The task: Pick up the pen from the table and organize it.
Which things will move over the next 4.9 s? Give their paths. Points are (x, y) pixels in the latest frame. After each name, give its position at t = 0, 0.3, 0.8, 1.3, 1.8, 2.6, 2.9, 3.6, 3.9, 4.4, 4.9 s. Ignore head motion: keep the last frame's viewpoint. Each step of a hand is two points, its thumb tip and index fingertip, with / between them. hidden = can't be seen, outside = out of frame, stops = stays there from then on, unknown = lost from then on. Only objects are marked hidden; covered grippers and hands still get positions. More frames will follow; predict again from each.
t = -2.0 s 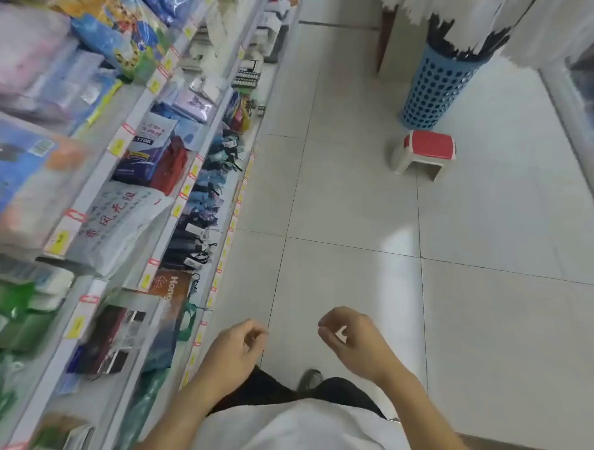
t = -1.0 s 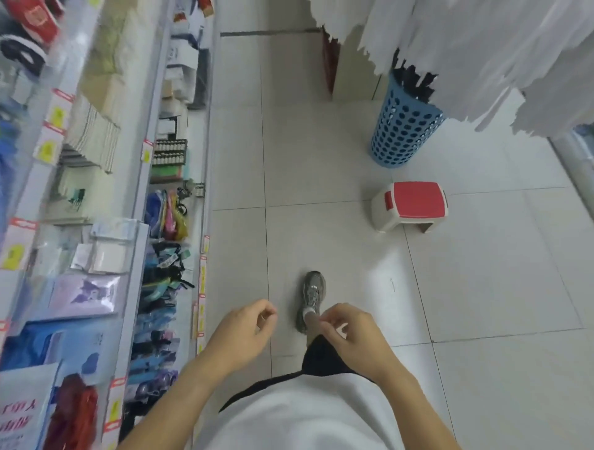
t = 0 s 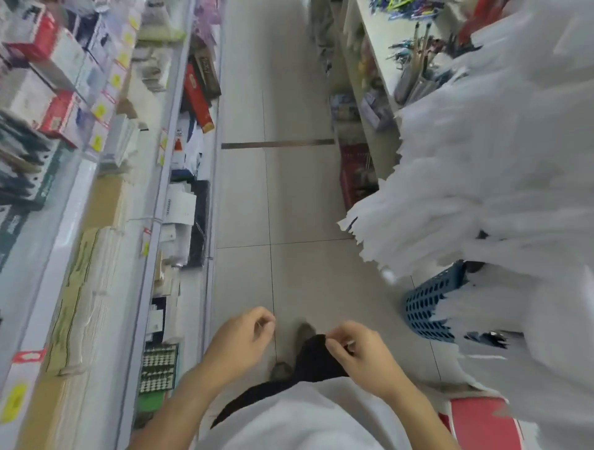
pile of blue, green and black pens: (407, 7) (407, 7) (407, 7) (407, 7) (407, 7) (407, 7) (395, 8) (390, 17) (386, 18) (385, 22) outside
left hand: (271, 324)/(275, 327) (256, 201)/(259, 203) (247, 89)/(250, 88) outside outside outside outside outside outside outside outside
right hand: (330, 341)/(328, 346) (300, 208)/(300, 210) (276, 61)/(276, 61) outside outside outside/(415, 5) outside/(422, 13) (420, 3)/(427, 6) (412, 3)/(419, 6) (432, 27)/(448, 33) (430, 26)/(443, 38)

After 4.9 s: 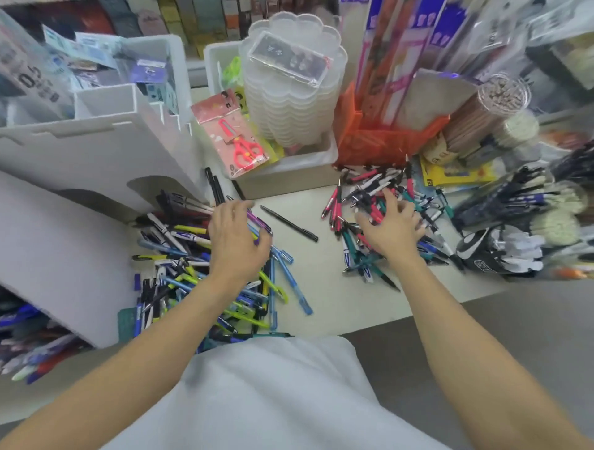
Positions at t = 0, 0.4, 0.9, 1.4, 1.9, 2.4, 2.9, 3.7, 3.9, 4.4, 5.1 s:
pile of blue, green and black pens: (209, 274) (205, 251) (205, 251) (205, 251) (203, 266) (213, 274) (218, 275) (228, 273) (227, 272) (225, 275) (215, 271)
pile of red, teal and white pens: (385, 223) (375, 228) (352, 230) (355, 234) (341, 233) (327, 247) (322, 251) (317, 259) (315, 259) (321, 255) (308, 251)
left hand: (262, 229)/(250, 205) (343, 221)/(325, 187) (341, 216)/(317, 192) (339, 229)/(327, 203) (287, 225)/(284, 210) (206, 225)/(167, 219) (218, 233)/(187, 218) (231, 205)/(188, 196) (234, 213)/(197, 205) (214, 222)/(184, 207) (189, 297)/(143, 281)
right hand: (361, 212)/(388, 192) (401, 202)/(431, 198) (369, 210)/(383, 200) (403, 261)/(421, 260) (368, 241)/(381, 227) (356, 171)/(375, 169) (310, 200)/(329, 188) (299, 207)/(318, 188) (287, 215)/(303, 197) (362, 275)/(388, 266) (333, 310)/(365, 271)

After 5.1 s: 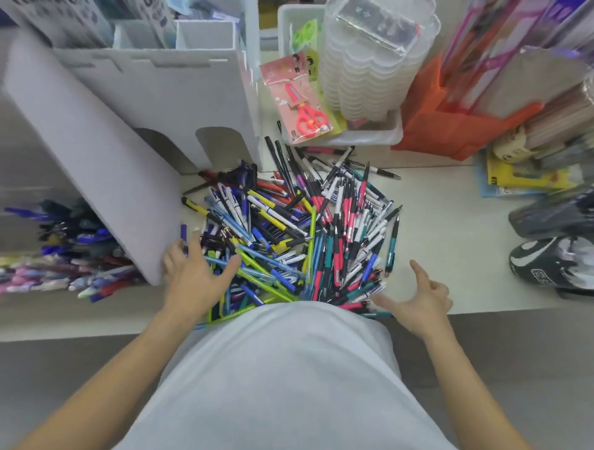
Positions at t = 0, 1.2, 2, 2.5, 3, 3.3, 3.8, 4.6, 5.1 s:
pile of blue, green and black pens: (255, 237) (254, 232) (257, 229) (256, 228) (250, 221) (251, 216) (241, 218) (218, 207) (218, 207)
pile of red, teal and white pens: (351, 232) (342, 221) (340, 221) (342, 216) (340, 212) (341, 207) (336, 211) (344, 204) (344, 204)
bunch of assorted pens: hidden hidden hidden hidden hidden hidden (278, 263) (272, 244) (262, 228)
left hand: (236, 254)/(193, 232) (253, 294)/(204, 247) (260, 293)/(219, 258) (257, 292)/(223, 260) (265, 240)/(224, 221) (265, 248)/(233, 216) (272, 251)/(247, 263) (267, 216)/(264, 227) (258, 195)/(258, 201)
right hand: (373, 293)/(411, 260) (374, 253)/(412, 230) (337, 312)/(345, 252) (328, 284)/(336, 229) (330, 260)/(344, 267) (310, 252)/(338, 247) (295, 250)/(310, 258) (278, 240)/(285, 244) (273, 219)/(274, 210)

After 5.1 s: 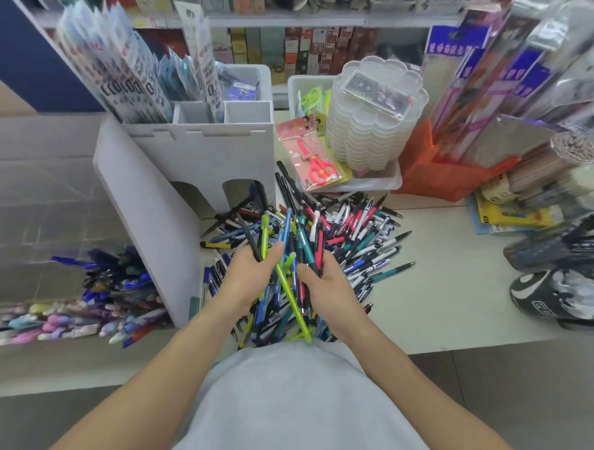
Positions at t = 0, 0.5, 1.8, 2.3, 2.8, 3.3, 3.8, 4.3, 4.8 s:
bunch of assorted pens: (286, 269) (290, 264) (301, 295) (297, 326) (270, 297) (268, 316) (258, 330) (267, 331) (283, 333)
bunch of teal and black pens: hidden hidden hidden hidden hidden hidden (281, 337) (294, 327) (320, 325)
white and black pen: hidden hidden hidden hidden hidden (274, 299) (263, 310) (272, 306) (301, 312)
left hand: (282, 238)/(281, 244) (292, 241)/(291, 241) (325, 297)/(327, 282) (327, 329)/(323, 307) (295, 284)/(291, 278) (298, 324)/(292, 305) (287, 344)/(287, 319) (296, 333)/(291, 319) (321, 347)/(316, 314)
right hand: (297, 260)/(297, 252) (302, 260)/(302, 254) (292, 254)/(320, 196) (282, 280)/(288, 258) (297, 325)/(297, 289) (279, 318)/(281, 267) (273, 310)/(277, 285) (304, 301)/(308, 291) (321, 299)/(314, 289)

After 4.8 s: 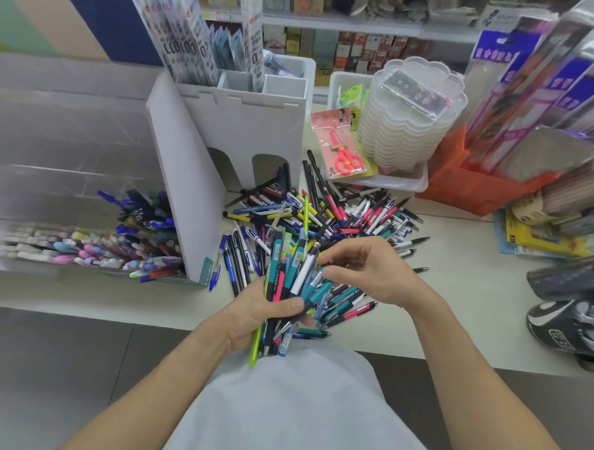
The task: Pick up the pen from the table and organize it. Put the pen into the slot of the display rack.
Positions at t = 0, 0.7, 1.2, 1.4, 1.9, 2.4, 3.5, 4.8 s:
bunch of assorted pens: (281, 292) (301, 287) (291, 276) (262, 269) (164, 268) (64, 258) outside outside
bunch of teal and black pens: (317, 295) (352, 241) (372, 205) (328, 211) (277, 228) (198, 216) outside outside
white and black pen: (302, 276) (318, 273) (311, 265) (288, 261) (204, 255) (99, 233) outside (11, 222)
bunch of light blue pens: hidden hidden hidden hidden (185, 238) (82, 255) outside outside
left hand: (314, 308)/(315, 285) (331, 293)/(323, 279) (319, 287)/(315, 276) (291, 283)/(288, 265) (190, 282)/(186, 277) (70, 266)/(130, 247) outside outside/(15, 232)
right hand: (323, 272)/(318, 261) (330, 235)/(335, 234) (346, 197)/(348, 201) (298, 190)/(302, 198) (250, 189)/(256, 219) (167, 182)/(161, 176) outside outside

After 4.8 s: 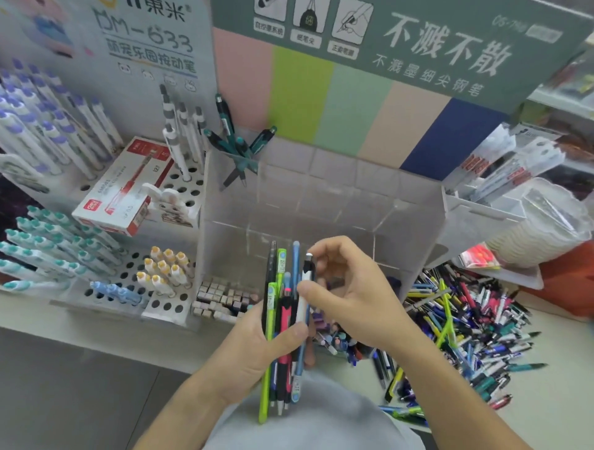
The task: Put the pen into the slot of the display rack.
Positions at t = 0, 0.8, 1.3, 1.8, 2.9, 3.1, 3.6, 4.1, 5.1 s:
bunch of assorted pens: (283, 325) (282, 326) (295, 346) (301, 357) (303, 349) (296, 352) (267, 331) (232, 316) (236, 330)
white and black pen: (303, 302) (301, 154) (293, 169) stops
bunch of light blue pens: (297, 320) (304, 325) (321, 336) (334, 321) (375, 323) (398, 301) (326, 374) (301, 356) (272, 283)
left hand: (316, 326)/(313, 313) (313, 322)/(311, 321) (320, 338)/(327, 312) (333, 357)/(324, 332) (328, 352)/(329, 340) (324, 367)/(320, 356) (298, 327)/(298, 308) (276, 315)/(261, 301) (269, 321)/(270, 303)
right hand: (301, 284)/(309, 259) (317, 130)/(320, 116) (309, 316)/(310, 294) (323, 292)/(320, 287) (334, 287)/(337, 302) (398, 247)/(385, 265) (313, 376)/(304, 375) (287, 359)/(295, 359) (269, 292)/(269, 257)

